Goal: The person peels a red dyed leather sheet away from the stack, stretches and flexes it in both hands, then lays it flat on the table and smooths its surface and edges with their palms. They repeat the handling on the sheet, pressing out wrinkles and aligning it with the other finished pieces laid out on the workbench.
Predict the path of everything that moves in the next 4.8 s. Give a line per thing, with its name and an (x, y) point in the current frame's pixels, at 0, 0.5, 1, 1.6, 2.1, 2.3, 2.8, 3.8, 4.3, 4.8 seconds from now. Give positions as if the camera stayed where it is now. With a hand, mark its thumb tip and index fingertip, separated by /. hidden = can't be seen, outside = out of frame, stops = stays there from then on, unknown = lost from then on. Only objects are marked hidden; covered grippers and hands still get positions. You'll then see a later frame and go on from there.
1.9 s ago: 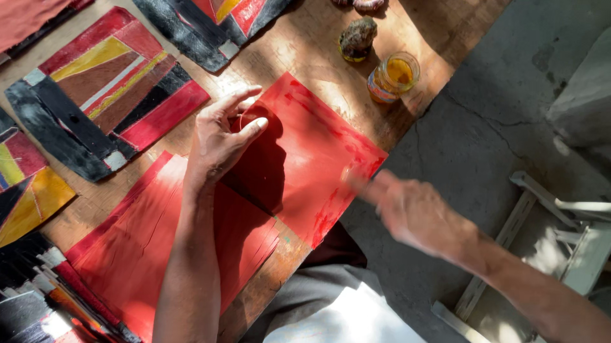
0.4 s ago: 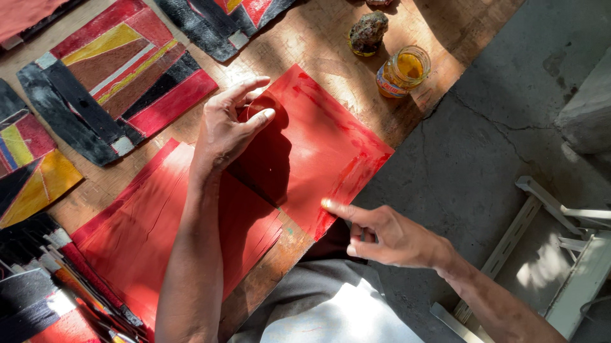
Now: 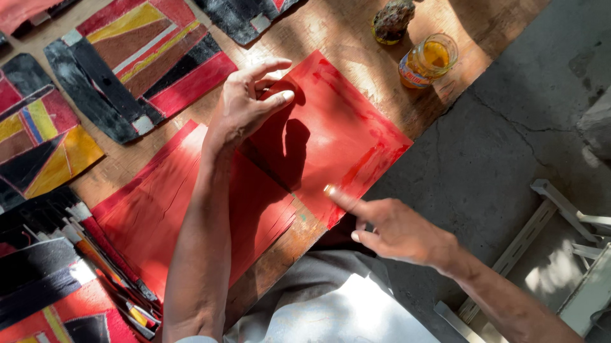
red square sheet: (327, 139) (327, 137) (325, 141) (342, 139) (316, 33) (324, 97) (371, 21) (338, 137) stops
left hand: (292, 97)/(290, 62) (294, 109)/(299, 91) (277, 112)/(300, 99) (297, 144)/(353, 100) (325, 106)/(292, 53) (319, 138)/(276, 90) (410, 53)/outside (330, 193)/(288, 141) (333, 197)/(289, 141) (331, 193)/(294, 138)
right hand: (358, 238)/(331, 189) (362, 240)/(328, 210) (386, 220)/(366, 202) (434, 174)/(433, 144) (492, 138)/(526, 93) (453, 149)/(484, 98) (435, 156)/(471, 114) (448, 127)/(483, 62) (420, 101)/(421, 64) (442, 100)/(440, 42)

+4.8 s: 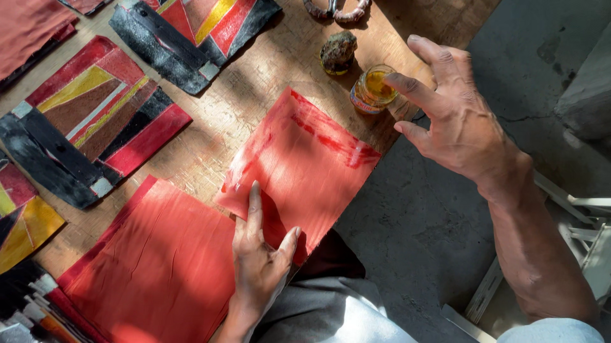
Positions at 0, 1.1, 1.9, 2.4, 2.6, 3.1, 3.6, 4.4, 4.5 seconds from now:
left hand: (298, 231)/(252, 183) (297, 231)/(251, 186) (298, 232)/(244, 191) (261, 210)/(222, 177) (230, 167)/(211, 142) (259, 143)/(251, 115) (255, 145)/(250, 116) stops
right hand: (393, 129)/(376, 78) (369, 244)/(354, 199) (340, 266)/(323, 238) (326, 299)/(296, 274) (356, 239)/(349, 194) (369, 222)/(362, 177) (369, 197)/(358, 159) (409, 121)/(416, 91) (445, 109)/(484, 66)

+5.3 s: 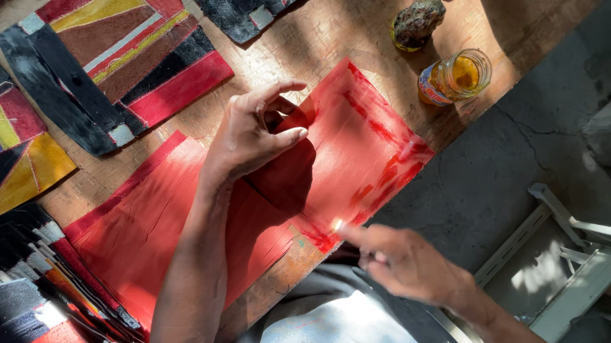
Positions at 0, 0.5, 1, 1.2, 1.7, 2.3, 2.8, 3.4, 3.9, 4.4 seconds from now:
red square sheet: (339, 154) (344, 153) (342, 153) (339, 154) (335, 155) (335, 152) (341, 147) (345, 152) (360, 170) (326, 158)
left hand: (303, 130)/(305, 85) (298, 121)/(300, 85) (301, 117)/(299, 86) (305, 114)/(300, 86) (302, 118)/(300, 85) (302, 121)/(300, 88) (273, 153)/(266, 134) (276, 175)/(281, 148) (285, 219)/(296, 186) (162, 265)/(142, 245)
right hand: (361, 254)/(344, 214) (376, 260)/(348, 218) (400, 233)/(374, 193) (387, 247)/(364, 208) (434, 209)/(406, 173) (412, 218)/(388, 177) (391, 244)/(332, 227) (380, 209)/(364, 170) (386, 83)/(364, 27) (414, 49)/outside

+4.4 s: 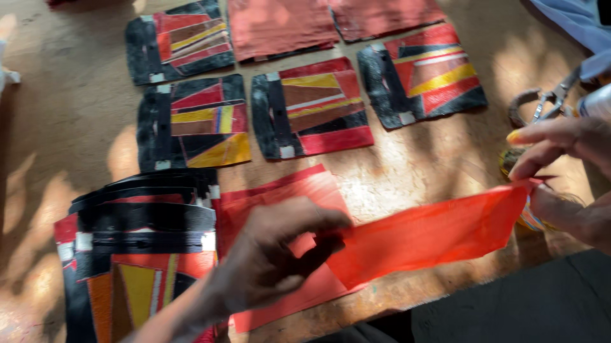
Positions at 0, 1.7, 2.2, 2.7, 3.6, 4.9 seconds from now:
red square sheet: (430, 233) (180, 38) (167, 34) (177, 43) stops
red square sheet: (272, 243) (272, 243) (272, 243) (272, 243) (272, 243) (317, 229)
right hand: (531, 185)/(522, 132) outside outside outside (326, 207)/(314, 175) (347, 175)/(351, 140)

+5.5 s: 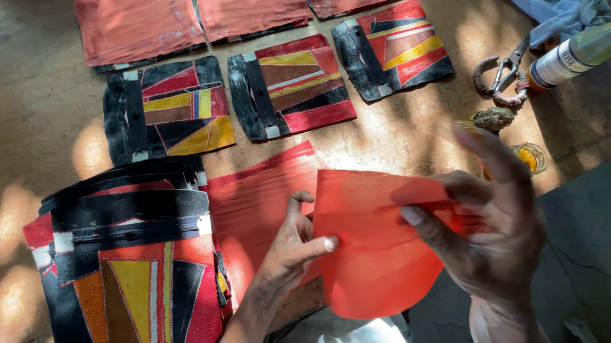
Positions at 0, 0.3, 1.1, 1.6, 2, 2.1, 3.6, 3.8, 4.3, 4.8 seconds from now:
red square sheet: (382, 238) (432, 231) (395, 198) (392, 198) (396, 201) (395, 201) (390, 196) (393, 195) stops
left hand: (330, 244)/(315, 202) (352, 256)/(341, 236) (397, 178)/(421, 147) (404, 173)/(422, 148) (405, 166)/(425, 148) (405, 165)/(423, 150) (395, 170)/(416, 151) (401, 170)/(422, 149) (401, 171)/(422, 148) (395, 170)/(421, 142)
right hand: (410, 210)/(465, 130) (512, 237)/(550, 204) (484, 234)/(520, 212) (520, 214)/(537, 176) (500, 195)/(506, 168) (511, 203)/(517, 173) (464, 280)/(466, 239) (460, 279)/(457, 248) (442, 288)/(447, 246) (430, 289)/(426, 256)

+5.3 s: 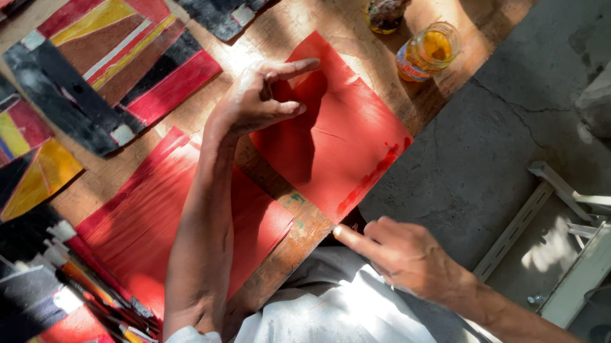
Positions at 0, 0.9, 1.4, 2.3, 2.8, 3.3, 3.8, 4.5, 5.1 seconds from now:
left hand: (299, 109)/(316, 59) (303, 103)/(315, 58) (314, 89)/(334, 56) (316, 97)/(323, 56) (318, 94)/(325, 55) (315, 93)/(322, 56) (319, 86)/(325, 53) (319, 88)/(323, 59) (306, 91)/(322, 56)
right hand: (374, 243)/(339, 214) (451, 156)/(416, 130) (444, 158)/(436, 133) (433, 158)/(411, 138) (430, 162)/(432, 130) (412, 178)/(407, 164) (451, 115)/(463, 56) (449, 98)/(454, 44) (404, 187)/(403, 126)

